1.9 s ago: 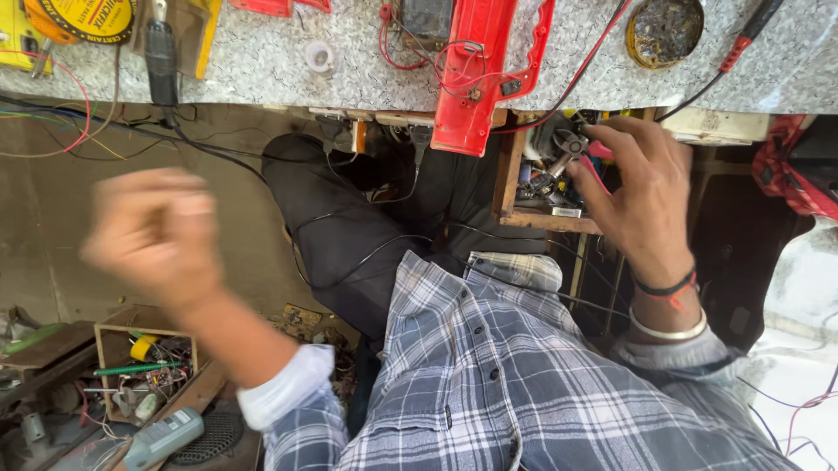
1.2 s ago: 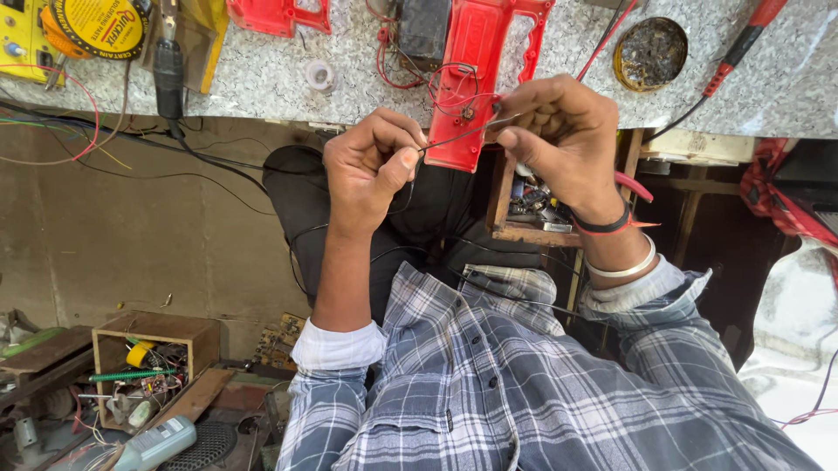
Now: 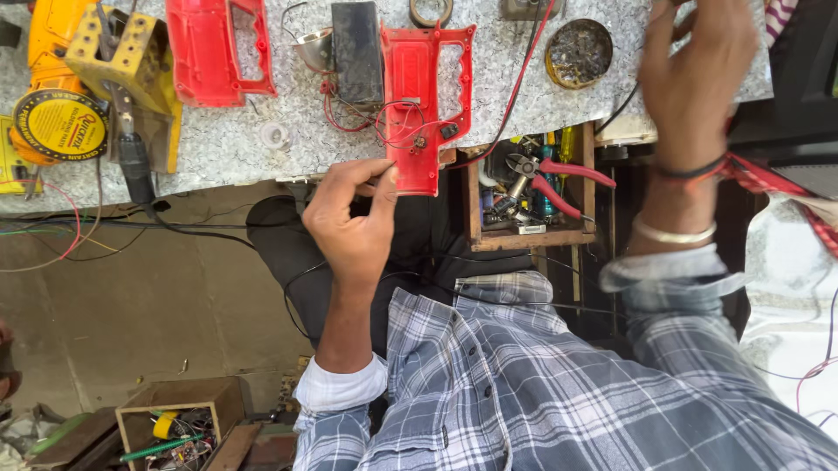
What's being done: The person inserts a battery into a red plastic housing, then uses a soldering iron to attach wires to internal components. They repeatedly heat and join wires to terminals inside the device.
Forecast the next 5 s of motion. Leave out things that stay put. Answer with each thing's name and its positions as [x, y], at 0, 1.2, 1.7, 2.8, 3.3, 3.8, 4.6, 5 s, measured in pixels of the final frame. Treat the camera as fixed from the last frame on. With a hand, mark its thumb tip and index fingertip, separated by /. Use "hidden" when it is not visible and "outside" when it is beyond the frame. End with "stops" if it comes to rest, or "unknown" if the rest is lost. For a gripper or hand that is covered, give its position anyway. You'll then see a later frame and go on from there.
red-handled soldering iron: hidden [501, 162] [505, 163] [513, 164] [520, 163] [522, 162] [701, 32] [703, 9]
thin black wire: [397, 162] [393, 156] [401, 158] [408, 162] [409, 163] [410, 162] [405, 171] [413, 180]
left hand: [397, 169]/[387, 160] [396, 163]/[377, 161] [406, 167]/[387, 164] [409, 169]/[390, 167] [411, 169]/[390, 171] [407, 164]/[393, 165] [408, 171]/[394, 174] [417, 182]/[400, 182]
right hand: [648, 21]/[648, 20] [519, 168]/[528, 143] [523, 172]/[535, 143] [530, 173]/[539, 147] [539, 170]/[542, 147] [540, 174]/[549, 148] [689, 76]/[707, 42] [696, 51]/[710, 18]

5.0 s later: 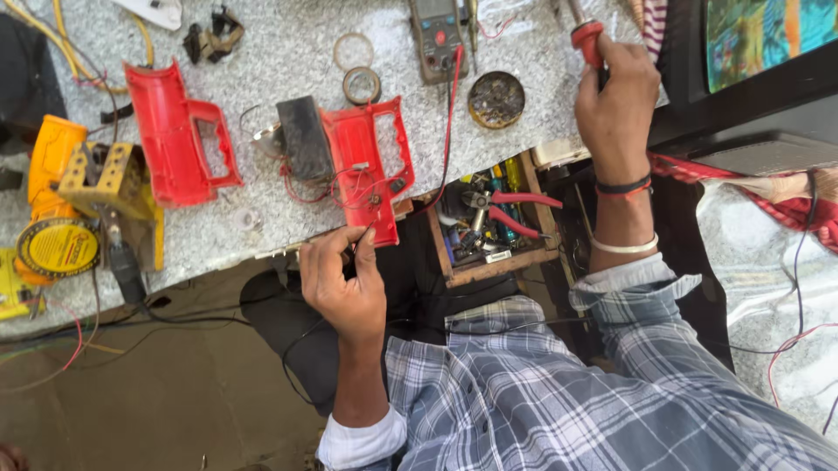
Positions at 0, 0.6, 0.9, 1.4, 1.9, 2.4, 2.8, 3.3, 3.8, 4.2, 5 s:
red-handled soldering iron: [588, 37] [569, 56] stops
thin black wire: [369, 228] [390, 224] [391, 228] [388, 231] [392, 231] [386, 241] [383, 225] [387, 235] [382, 238] [384, 237] [375, 242]
left hand: [373, 229]/[357, 232] [391, 232]/[373, 230] [394, 232]/[377, 228] [379, 239]/[372, 237] [389, 236]/[380, 230] [383, 241]/[378, 243] [382, 238]/[373, 230] [385, 240]/[372, 244] [384, 241]/[368, 250] [381, 241]/[365, 248] [377, 243]/[369, 233]
right hand: [596, 70]/[598, 42] [404, 221]/[392, 209] [397, 223]/[395, 217] [436, 164]/[433, 162] [407, 239]/[392, 226] [402, 248]/[397, 231] [398, 231]/[392, 217] [395, 237]/[395, 224] [398, 246]/[393, 214] [393, 242]/[390, 219] [386, 249]/[383, 235]

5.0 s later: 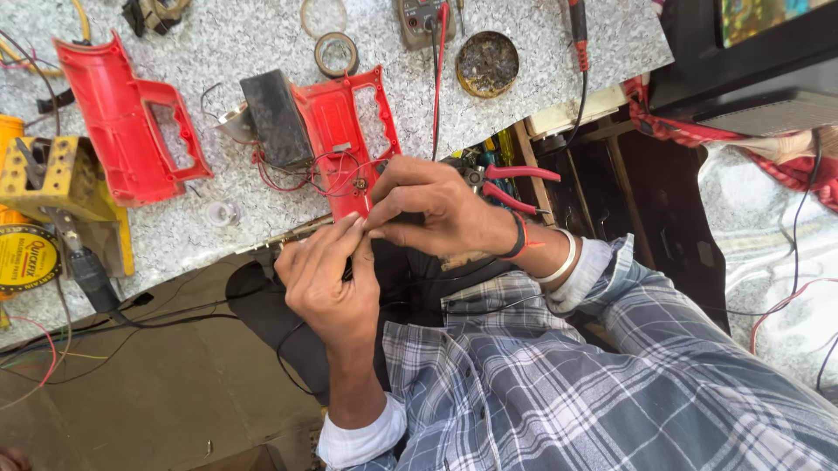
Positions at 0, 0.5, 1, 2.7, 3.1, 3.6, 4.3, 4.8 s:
red-handled soldering iron: [577, 18] [577, 18] [577, 18] hidden [538, 93] [411, 210] [414, 204] [422, 187]
thin black wire: [365, 229] [363, 241] [362, 232] [321, 240] [300, 230] [294, 247] [297, 243] [301, 233]
left hand: [368, 230]/[358, 220] [372, 234]/[355, 252] [372, 232]/[356, 229] [323, 247]/[313, 246] [302, 242]/[288, 241] [296, 254]/[281, 260] [300, 253]/[286, 258] [304, 243]/[296, 245]
right hand: [378, 236]/[373, 222] [377, 247]/[372, 236] [370, 239]/[359, 229] [573, 5]/outside [549, 116]/[549, 91] [437, 217]/[438, 186] [442, 215]/[443, 184] [449, 199]/[449, 167]

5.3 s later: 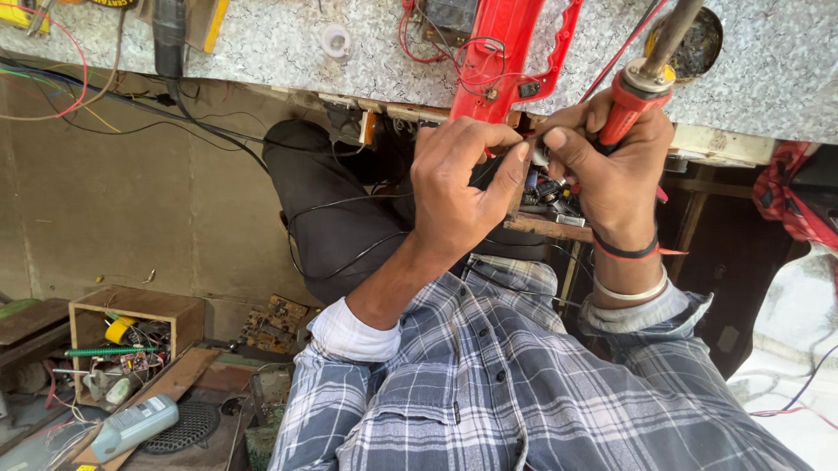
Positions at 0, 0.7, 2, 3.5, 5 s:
red-handled soldering iron: [642, 86] [581, 149] [561, 166] hidden [820, 53]
thin black wire: [529, 139] [466, 110] [468, 120] [482, 135] [493, 161]
left hand: [528, 149]/[515, 136] [465, 127]/[451, 110] [468, 119]/[454, 125] [484, 143]/[475, 131] [487, 168]/[479, 172]
right hand: [553, 127]/[593, 125] [588, 167]/[573, 145] [555, 189]/[555, 155] unknown

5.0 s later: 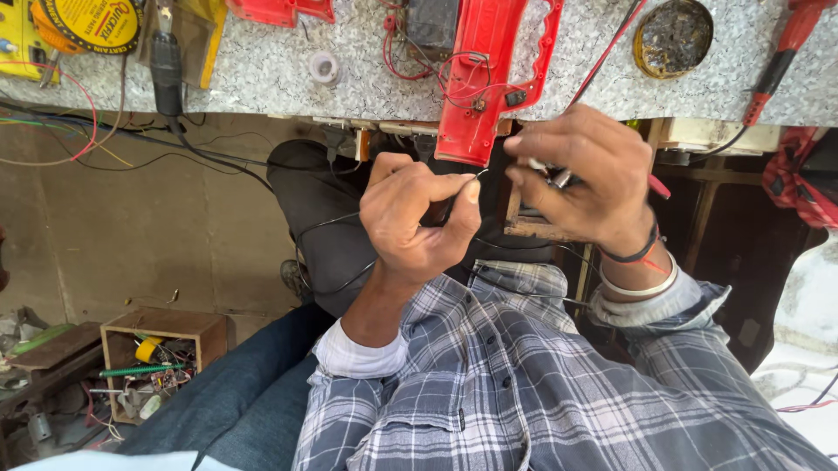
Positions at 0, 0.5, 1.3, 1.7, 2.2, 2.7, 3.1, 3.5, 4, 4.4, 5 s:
red-handled soldering iron: [799, 26] [799, 26] [799, 26] [799, 26] [799, 26] [799, 26] [799, 26] [799, 26] [799, 26] [799, 26] [777, 68]
thin black wire: [478, 174] [478, 173] [476, 176] [484, 173] [448, 161] [456, 148] [510, 153] [506, 152] [504, 157] [513, 159] [465, 146]
round tin of soldering flux: [673, 38] [673, 38] [673, 38] [673, 38] [673, 54] [671, 73] [553, 128] [549, 118] [537, 123] [588, 89] [689, 53]
left hand: [474, 182]/[464, 187] [468, 188]/[463, 173] [468, 179]/[461, 171] [474, 181]/[470, 174] [452, 171]/[437, 163] [459, 162]/[444, 149] [504, 163]/[495, 155] [491, 166]/[493, 159] [492, 166]/[492, 157] [503, 173]/[496, 159] [463, 157]/[452, 146]
right hand: [507, 163]/[513, 140] [486, 172]/[492, 158] [486, 175]/[494, 162] [497, 171]/[503, 159] [663, 85]/[725, 39] [632, 114]/[734, 43] [524, 163]/[641, 78] [521, 150]/[617, 94] [517, 159]/[593, 115] [561, 128]/[688, 71] [768, 84]/[810, 59]

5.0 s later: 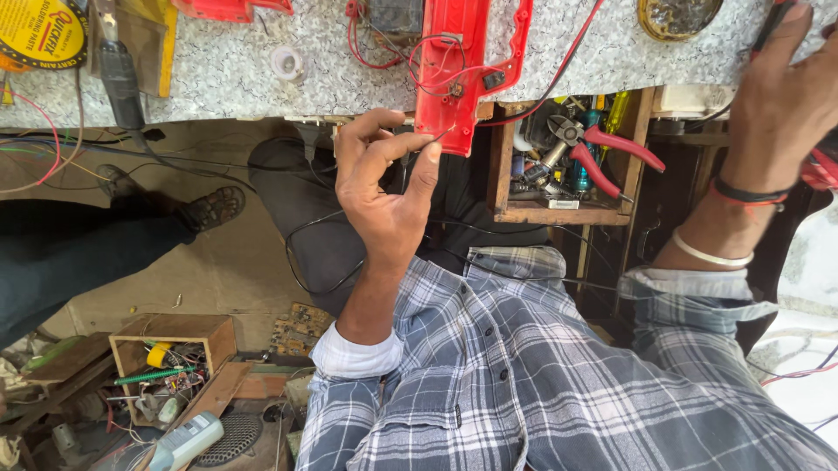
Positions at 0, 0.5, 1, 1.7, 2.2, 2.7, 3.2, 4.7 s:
red-handled soldering iron: [775, 21] [721, 55] [650, 99] [580, 116] [566, 112] [566, 114] [630, 71] [587, 125]
thin black wire: [440, 136] [427, 133] [329, 64] [283, 239] [287, 233] [288, 233] [345, 75] [477, 88]
small white solder spool: [287, 63] [287, 63] [281, 56] [366, 134] [405, 146] [400, 141] [302, 59] [302, 69]
left hand: [440, 148]/[426, 138] [424, 146]/[412, 135] [333, 73]/[318, 68] [417, 126]/[411, 118] [441, 134]/[445, 124] [439, 130]/[438, 121] [347, 79]/[335, 74] [471, 91]/[463, 86]
right hand: [767, 37]/[813, 5] [774, 9]/outside [667, 117]/[675, 84] [607, 126]/[603, 97] [592, 125]/[590, 93] [592, 126]/[591, 93] [646, 100]/[659, 96] [633, 154]/[633, 141]

